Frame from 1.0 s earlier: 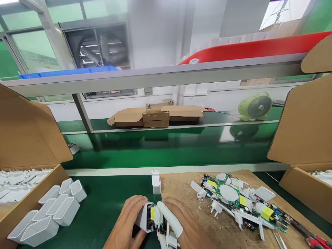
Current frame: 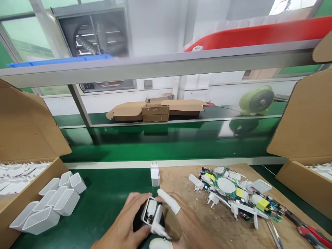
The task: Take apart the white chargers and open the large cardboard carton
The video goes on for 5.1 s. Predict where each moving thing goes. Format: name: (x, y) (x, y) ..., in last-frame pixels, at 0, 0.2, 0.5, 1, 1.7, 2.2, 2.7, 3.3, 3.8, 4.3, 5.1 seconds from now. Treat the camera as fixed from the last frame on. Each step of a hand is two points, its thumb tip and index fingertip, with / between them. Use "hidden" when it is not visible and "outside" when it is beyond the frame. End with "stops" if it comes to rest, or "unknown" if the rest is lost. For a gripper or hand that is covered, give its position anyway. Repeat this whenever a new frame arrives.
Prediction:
white charger shell: (151, 212) (150, 211) (150, 212) (150, 211) (148, 211) (151, 211) (153, 211) (156, 211) (151, 210) (147, 178) (148, 178)
circuit board with white plug cap: (155, 217) (146, 209) (141, 201) (148, 204) (149, 202) (146, 201) (149, 202) (154, 205) (149, 204) (146, 170) (148, 169)
white charger shell: (67, 201) (67, 201) (67, 201) (67, 201) (67, 201) (67, 201) (67, 201) (67, 201) (67, 201) (67, 201) (81, 198)
left hand: (149, 221)/(152, 196) (148, 217)/(149, 196) (144, 202)/(145, 193) (144, 199)/(145, 177) (134, 199)/(141, 186) (140, 208)/(144, 205) (150, 219)/(140, 190) (151, 225)/(156, 203) (146, 220)/(154, 204) (147, 182)/(148, 176) (87, 202)/(79, 207)
right hand: (159, 233)/(156, 191) (160, 225)/(153, 201) (161, 220)/(145, 207) (154, 226)/(144, 216) (161, 227)/(146, 219) (155, 221)/(146, 215) unknown

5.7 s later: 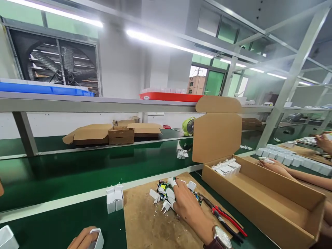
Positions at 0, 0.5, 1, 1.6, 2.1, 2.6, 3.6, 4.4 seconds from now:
white charger shell: outside (93, 244) (98, 239) (98, 232) (94, 233) stops
circuit board with white plug cap: (171, 187) (133, 220) (139, 221) (110, 218) (108, 227) (107, 228) (107, 228) (105, 231)
right hand: (180, 200)/(169, 190) (138, 235)/(129, 211) (150, 229)/(142, 224) (121, 225)/(112, 202) (122, 236)/(111, 207) (121, 238)/(107, 212) (126, 239)/(112, 237) (121, 239)/(106, 221)

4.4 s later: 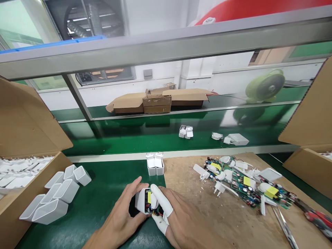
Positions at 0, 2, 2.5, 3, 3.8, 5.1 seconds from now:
white charger shell: (142, 201) hidden (149, 196) stops
circuit board with white plug cap: (151, 201) hidden (142, 203) (140, 201) (136, 199) (143, 198)
white charger shell: (238, 139) (203, 151) (167, 162) (127, 175) (85, 189) (85, 189)
circuit board with white plug cap: (217, 136) (193, 153) (197, 175) stops
right hand: (168, 214)/(151, 192) (201, 161)/(195, 151) (178, 160)/(170, 163) unknown

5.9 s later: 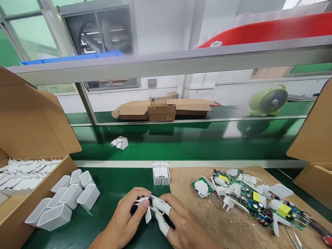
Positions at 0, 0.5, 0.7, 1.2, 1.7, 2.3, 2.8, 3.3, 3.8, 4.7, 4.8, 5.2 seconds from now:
white charger shell: (156, 208) (158, 210) (156, 206) (160, 210) (158, 208) (150, 177) stops
circuit board with white plug cap: (147, 207) (157, 194) (163, 188) (158, 201) (155, 201) (149, 169) stops
white charger shell: (88, 196) (88, 196) (88, 196) (88, 196) (88, 196) (88, 196) (89, 194) (141, 199) (143, 213) (147, 213) (147, 211) (147, 207)
circuit board with white plug cap: (202, 187) (202, 187) (202, 187) (202, 187) (202, 187) (202, 187) (202, 187) (200, 183) (171, 203) (170, 202) (169, 204) (168, 200)
left hand: (146, 203)/(150, 195) (164, 233)/(148, 189) (160, 225)/(156, 191) (156, 212)/(156, 212) (159, 215)/(159, 212) (148, 178)/(149, 177) (91, 195)/(83, 194) (143, 205)/(141, 207) (151, 227)/(149, 209) (149, 227)/(149, 195) (149, 226)/(147, 191) (146, 220)/(143, 185)
right hand: (162, 214)/(152, 211) (164, 199)/(154, 206) (162, 209)/(156, 198) (165, 217)/(158, 199) (171, 226)/(161, 199) (168, 190)/(168, 167) (181, 219)/(167, 194) (213, 193)/(198, 181) (175, 207)/(171, 207) (190, 215)/(168, 193) (184, 210)/(169, 191) (184, 209)/(168, 193)

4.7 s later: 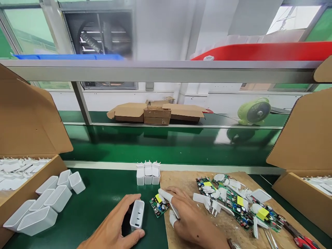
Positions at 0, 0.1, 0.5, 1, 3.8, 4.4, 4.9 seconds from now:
white charger shell: (137, 214) (137, 212) (136, 208) (136, 209) (144, 208) (145, 212) (147, 203)
circuit board with white plug cap: (160, 203) (159, 205) (158, 201) (147, 209) (145, 202) (140, 200) (154, 196)
left hand: (138, 228)/(140, 196) (138, 228)/(138, 192) (135, 221)/(135, 187) (134, 216)/(135, 185) (141, 215)/(145, 193) (134, 207)/(140, 196) (120, 197)/(125, 183)
right hand: (178, 217)/(158, 194) (173, 212)/(159, 192) (172, 210)/(158, 194) (166, 225)/(147, 198) (161, 221)/(142, 210) (158, 224)/(143, 209) (161, 219)/(145, 204)

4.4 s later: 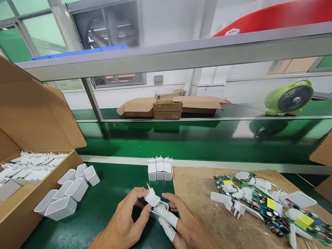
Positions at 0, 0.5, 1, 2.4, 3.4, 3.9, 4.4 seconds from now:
white charger shell: (158, 210) (161, 201) (162, 209) (159, 214) (157, 212) (164, 209) (161, 207)
circuit board with white plug cap: (153, 198) (167, 194) (167, 195) hidden (162, 197) (163, 202) (160, 198)
left hand: (146, 205)/(152, 194) (132, 194)/(136, 180) (158, 223)/(154, 190) (163, 220)/(150, 192) (159, 215)/(158, 195) (153, 216)/(166, 201) (155, 217)/(161, 200)
right hand: (173, 223)/(156, 207) (176, 219)/(158, 203) (166, 204)/(158, 196) (167, 208)/(161, 200) (164, 209)/(157, 201) (168, 215)/(165, 208) (166, 219)/(155, 206)

